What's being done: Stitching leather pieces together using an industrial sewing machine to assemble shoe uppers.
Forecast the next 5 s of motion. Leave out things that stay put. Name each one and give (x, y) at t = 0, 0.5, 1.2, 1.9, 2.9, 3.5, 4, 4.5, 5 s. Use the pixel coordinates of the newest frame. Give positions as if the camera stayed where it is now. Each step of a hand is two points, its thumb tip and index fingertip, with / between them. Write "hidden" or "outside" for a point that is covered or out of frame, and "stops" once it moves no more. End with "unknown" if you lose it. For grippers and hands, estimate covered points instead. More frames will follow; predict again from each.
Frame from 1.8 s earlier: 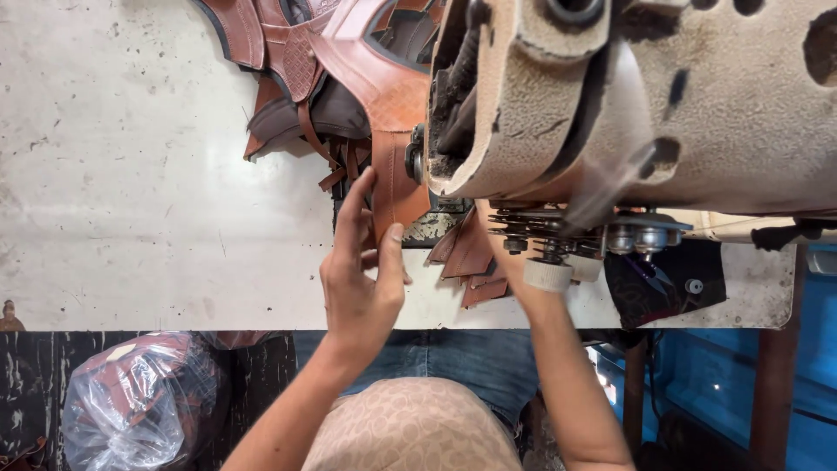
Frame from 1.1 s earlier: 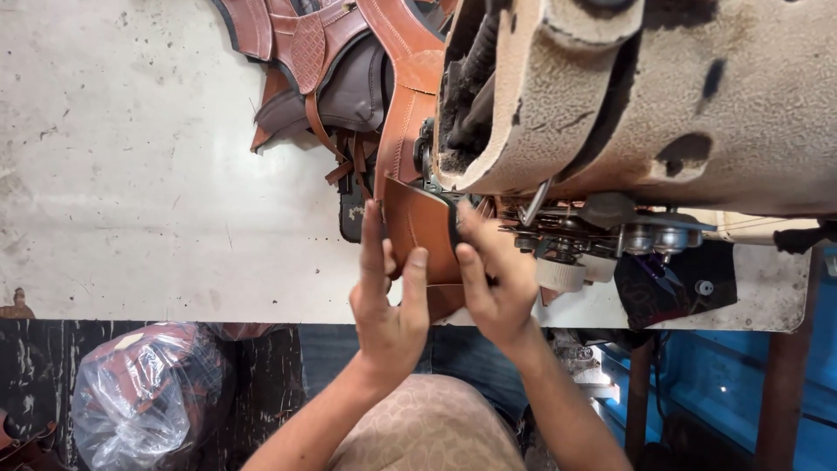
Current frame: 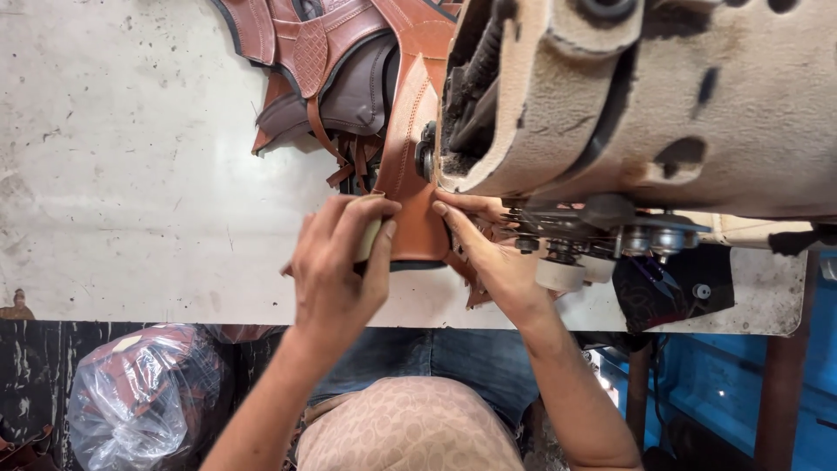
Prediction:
brown leather shoe upper: (412, 216) (424, 158) (376, 133) (390, 142) (425, 67) stops
brown leather shoe upper: hidden hidden hidden hidden (486, 275) (438, 253) (427, 228) (418, 206) (419, 149)
left hand: (387, 224)/(387, 207) (396, 157)/(408, 133) (395, 198)/(396, 188) (428, 246)/(388, 188) (397, 203)/(386, 155) (420, 208)/(411, 162) (433, 257)/(409, 262) (388, 211)/(390, 191) (398, 140)/(411, 121)
right hand: (451, 210)/(442, 194) (453, 211)/(443, 194) (486, 216)/(488, 195) (454, 222)/(444, 197) (542, 251)/(542, 221) (453, 209)/(454, 185) (456, 211)/(448, 193) stops

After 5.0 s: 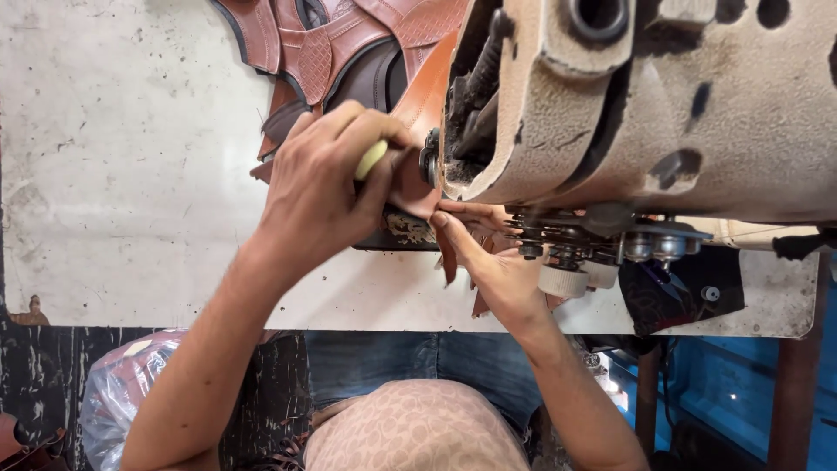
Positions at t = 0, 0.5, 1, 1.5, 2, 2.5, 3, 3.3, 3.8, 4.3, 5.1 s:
brown leather shoe upper: (411, 164) (390, 132) (381, 180) (379, 174) (390, 123) (403, 87) (395, 144) stops
brown leather shoe upper: hidden hidden hidden hidden hidden hidden (502, 285) (502, 285) (417, 316) (415, 290) (391, 239)
left hand: (388, 157)/(400, 139) (377, 160)/(381, 148) (395, 245)/(393, 223) (416, 256)/(390, 213) (403, 245)/(366, 187) (388, 191)/(378, 130) (358, 295)/(361, 269) (355, 347)/(359, 324) (409, 339)/(379, 286) (392, 267)/(380, 221) (366, 238)/(366, 227)
right hand: (447, 222)/(440, 204) (471, 231)/(460, 208) (452, 226)/(452, 204) (446, 225)/(437, 207) (449, 222)/(438, 210) (425, 313)/(429, 298) outside (476, 317)/(514, 288) (431, 325)/(467, 284) (432, 238)/(429, 217) (431, 229)/(428, 213)

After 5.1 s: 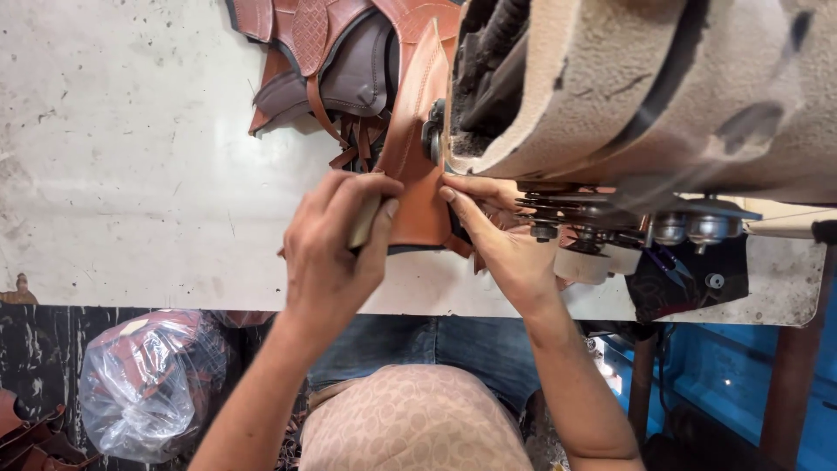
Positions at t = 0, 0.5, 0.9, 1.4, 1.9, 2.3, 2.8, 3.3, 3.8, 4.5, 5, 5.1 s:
brown leather shoe upper: (416, 203) (419, 146) (423, 103) (390, 154) (390, 137) (409, 110) (425, 83) (415, 8) stops
brown leather shoe upper: hidden hidden hidden hidden hidden hidden hidden (443, 258) (447, 255) (428, 202) (432, 142) (429, 132)
left hand: (389, 202)/(391, 189) (406, 128)/(417, 106) (393, 110)/(406, 100) (408, 201)/(404, 191) (439, 240)/(387, 179) (418, 228)/(377, 163) (404, 179)/(391, 100) (421, 235)/(397, 180) (423, 195)/(417, 142) (402, 215)/(400, 194) (409, 131)/(423, 113) (413, 119)/(426, 102)
right hand: (456, 196)/(451, 179) (461, 199)/(450, 186) (473, 219)/(465, 193) (475, 206)/(477, 187) (467, 212)/(453, 182) (519, 204)/(516, 184) (603, 222)/(647, 203) (465, 220)/(470, 186) (459, 201)/(455, 176) (466, 196)/(454, 179) (468, 198)/(456, 183) (466, 207)/(455, 190)

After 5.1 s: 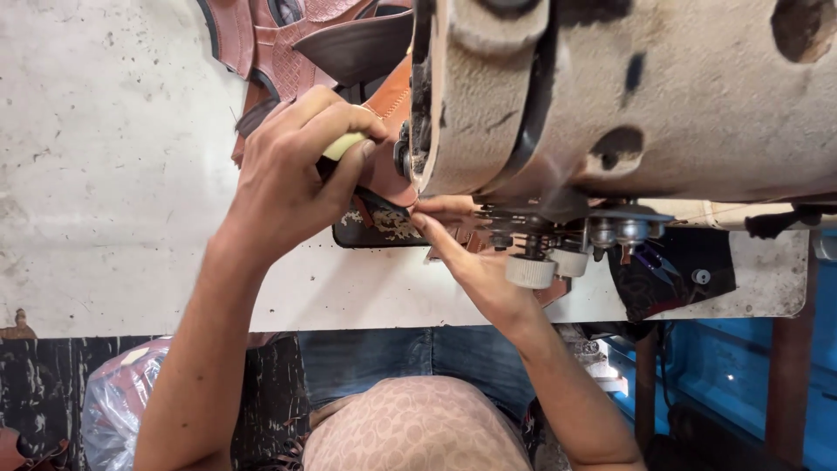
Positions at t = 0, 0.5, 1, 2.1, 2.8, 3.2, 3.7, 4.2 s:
brown leather shoe upper: (386, 157) (351, 124) (343, 199) (375, 114) (388, 93) (388, 93) hidden hidden
brown leather shoe upper: hidden hidden hidden hidden (401, 275) (408, 270) (382, 231) (385, 177)
left hand: (368, 147)/(377, 131) (346, 166)/(351, 156) (386, 242)/(385, 219) (362, 204)/(339, 131) (387, 245)/(371, 197) (399, 224)/(384, 205) (365, 250)/(364, 220) (369, 170)/(372, 147)
right hand: (430, 224)/(420, 207) (465, 229)/(458, 201) (426, 223)/(422, 198) (532, 226)/(554, 189) (428, 227)/(430, 198) (430, 218)/(424, 197) stops

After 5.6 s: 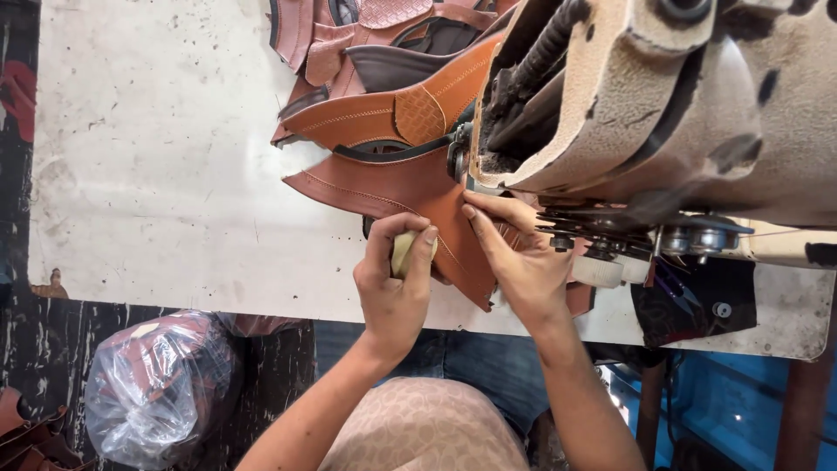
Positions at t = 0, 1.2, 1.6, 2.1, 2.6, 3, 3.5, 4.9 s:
brown leather shoe upper: (412, 190) (454, 87) (470, 29) (470, 29) (470, 29) (470, 29) (470, 29) hidden
brown leather shoe upper: hidden hidden (464, 258) (458, 248) (444, 221) (440, 207) (453, 153) (422, 180)
left hand: (428, 235)/(421, 226) (421, 190)/(416, 126) (452, 244)/(433, 195) (443, 200)/(440, 169) (425, 255)/(425, 249) (424, 208)/(424, 182) (447, 137)/(459, 123) (446, 224)/(438, 208)
right hand: (474, 215)/(473, 193) (577, 243)/(655, 215) (487, 238)/(499, 205) (476, 209)/(474, 190) (479, 212)/(477, 192) (476, 209)/(471, 192) (483, 212)/(476, 194) (483, 212)/(482, 190)

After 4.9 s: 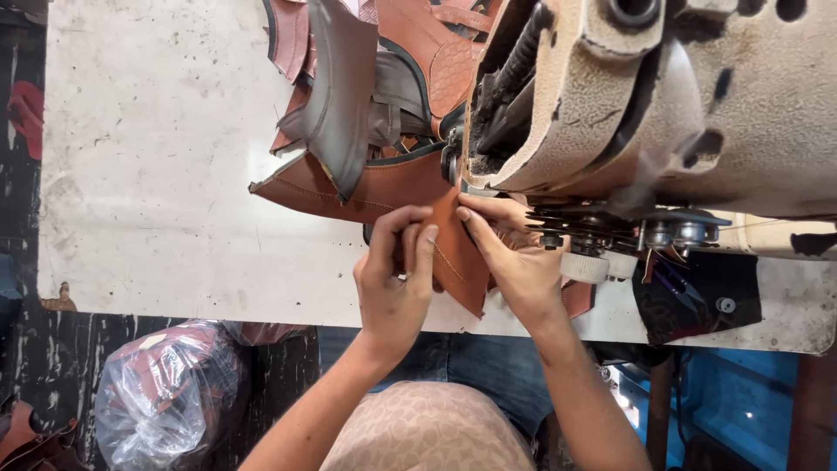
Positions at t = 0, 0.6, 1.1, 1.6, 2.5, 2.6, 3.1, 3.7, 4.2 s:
brown leather shoe upper: (405, 190) (422, 135) (454, 80) (442, 121) stops
brown leather shoe upper: hidden hidden hidden hidden hidden hidden hidden (583, 286) (434, 286)
loose heap of stitched leather uppers: (333, 79) (333, 79) (333, 79) (336, 58) (335, 64) (331, 65) (341, 83) stops
fanned stack of brown leather pieces: (536, 255) (536, 255) (536, 255) (536, 255) (535, 267) (534, 264) (540, 257) (568, 263) (582, 275)
left hand: (430, 231)/(421, 216) (433, 245)/(396, 186) (420, 183)/(415, 117) (397, 141)/(385, 89) (377, 105)/(351, 53) (375, 117)/(341, 70) (487, 298)/(468, 255) (404, 297)/(379, 263) (443, 304)/(405, 249)
right hand: (466, 218)/(465, 197) (475, 215)/(467, 196) (471, 234)/(463, 214) (445, 351)/(443, 353) (555, 235)/(597, 220) (562, 230)/(592, 222) (565, 217)/(580, 189) (557, 222)/(579, 209) (464, 285)/(480, 247)

